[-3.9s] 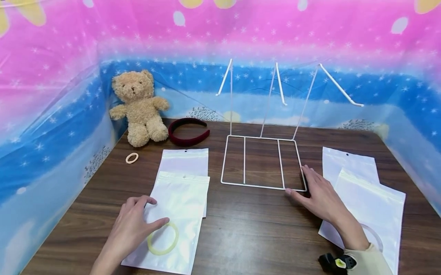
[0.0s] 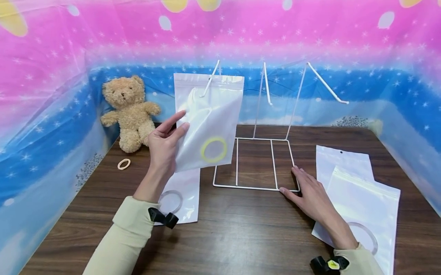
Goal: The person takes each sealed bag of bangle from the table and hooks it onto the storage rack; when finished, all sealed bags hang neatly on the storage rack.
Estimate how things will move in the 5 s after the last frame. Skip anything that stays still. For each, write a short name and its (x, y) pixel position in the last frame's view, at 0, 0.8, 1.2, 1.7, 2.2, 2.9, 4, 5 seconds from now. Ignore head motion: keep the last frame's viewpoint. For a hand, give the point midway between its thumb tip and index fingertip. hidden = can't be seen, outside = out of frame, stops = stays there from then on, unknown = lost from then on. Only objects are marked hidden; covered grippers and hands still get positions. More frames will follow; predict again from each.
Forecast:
white zip bag with yellow bangle: (207, 122) (216, 102) (213, 99) (216, 96) stops
white zip bag with grey-brown bangle: (179, 187) (179, 187) (179, 187) (179, 187) (179, 187) (179, 187) (173, 188) (176, 176)
left hand: (183, 119) (196, 102) (196, 108) (179, 131) (158, 165) (155, 176) (161, 177) (162, 166)

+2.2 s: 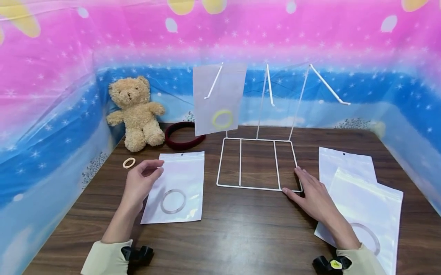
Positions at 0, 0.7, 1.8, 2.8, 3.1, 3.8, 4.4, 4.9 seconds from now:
white zip bag with grey-brown bangle: (177, 186) (177, 186) (181, 184) (187, 173) (194, 169) (232, 162) (261, 151) (266, 146)
left hand: (163, 164) (160, 175) (165, 176) (167, 165) (170, 164) (201, 159) (225, 149) (232, 144)

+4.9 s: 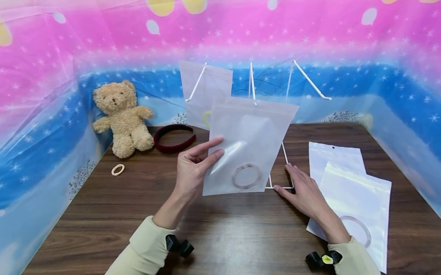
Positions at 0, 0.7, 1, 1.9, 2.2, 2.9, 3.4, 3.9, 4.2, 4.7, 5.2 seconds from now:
white zip bag with grey-brown bangle: (246, 147) (248, 129) (248, 117) (248, 106) stops
left hand: (217, 146) (223, 128) (225, 116) (226, 109) (225, 111) (210, 155) (211, 170) stops

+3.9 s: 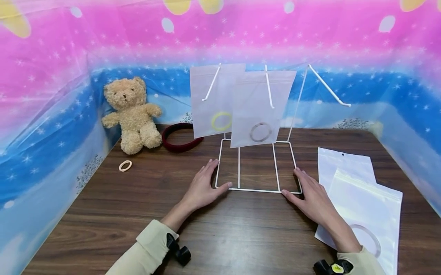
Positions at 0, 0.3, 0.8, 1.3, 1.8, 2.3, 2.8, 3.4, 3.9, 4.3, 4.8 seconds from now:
white zip bag with grey-brown bangle: (363, 218) (363, 218) (363, 218) (363, 218) (363, 218) (360, 218) (360, 212) (348, 196) (345, 173) (341, 167) (344, 155)
right hand: (281, 177) (281, 177) (282, 177) (306, 170) (369, 195) (372, 200) (370, 194) (353, 171) (358, 165) (357, 155) (358, 139)

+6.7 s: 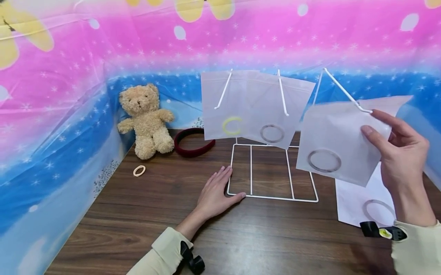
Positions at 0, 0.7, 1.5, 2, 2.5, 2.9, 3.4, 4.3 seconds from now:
white zip bag with grey-brown bangle: (347, 140) (326, 117) (319, 114) (321, 102) stops
white zip bag with grey-brown bangle: (365, 194) (365, 194) (365, 194) (365, 194) (365, 194) (365, 194) (365, 194) (374, 190)
right hand: (358, 122) (337, 101) (334, 105) (356, 121) (380, 155) (381, 173) (379, 180) (377, 181)

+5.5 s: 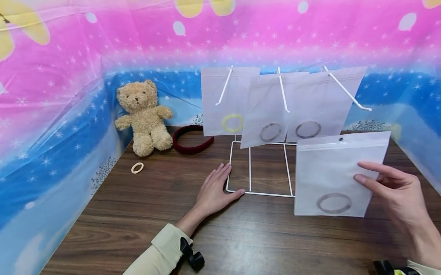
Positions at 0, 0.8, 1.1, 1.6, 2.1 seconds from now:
white zip bag with grey-brown bangle: (338, 174) (289, 157) (288, 156) (283, 150) (275, 124)
right hand: (351, 169) (306, 152) (305, 151) (299, 143) (290, 119)

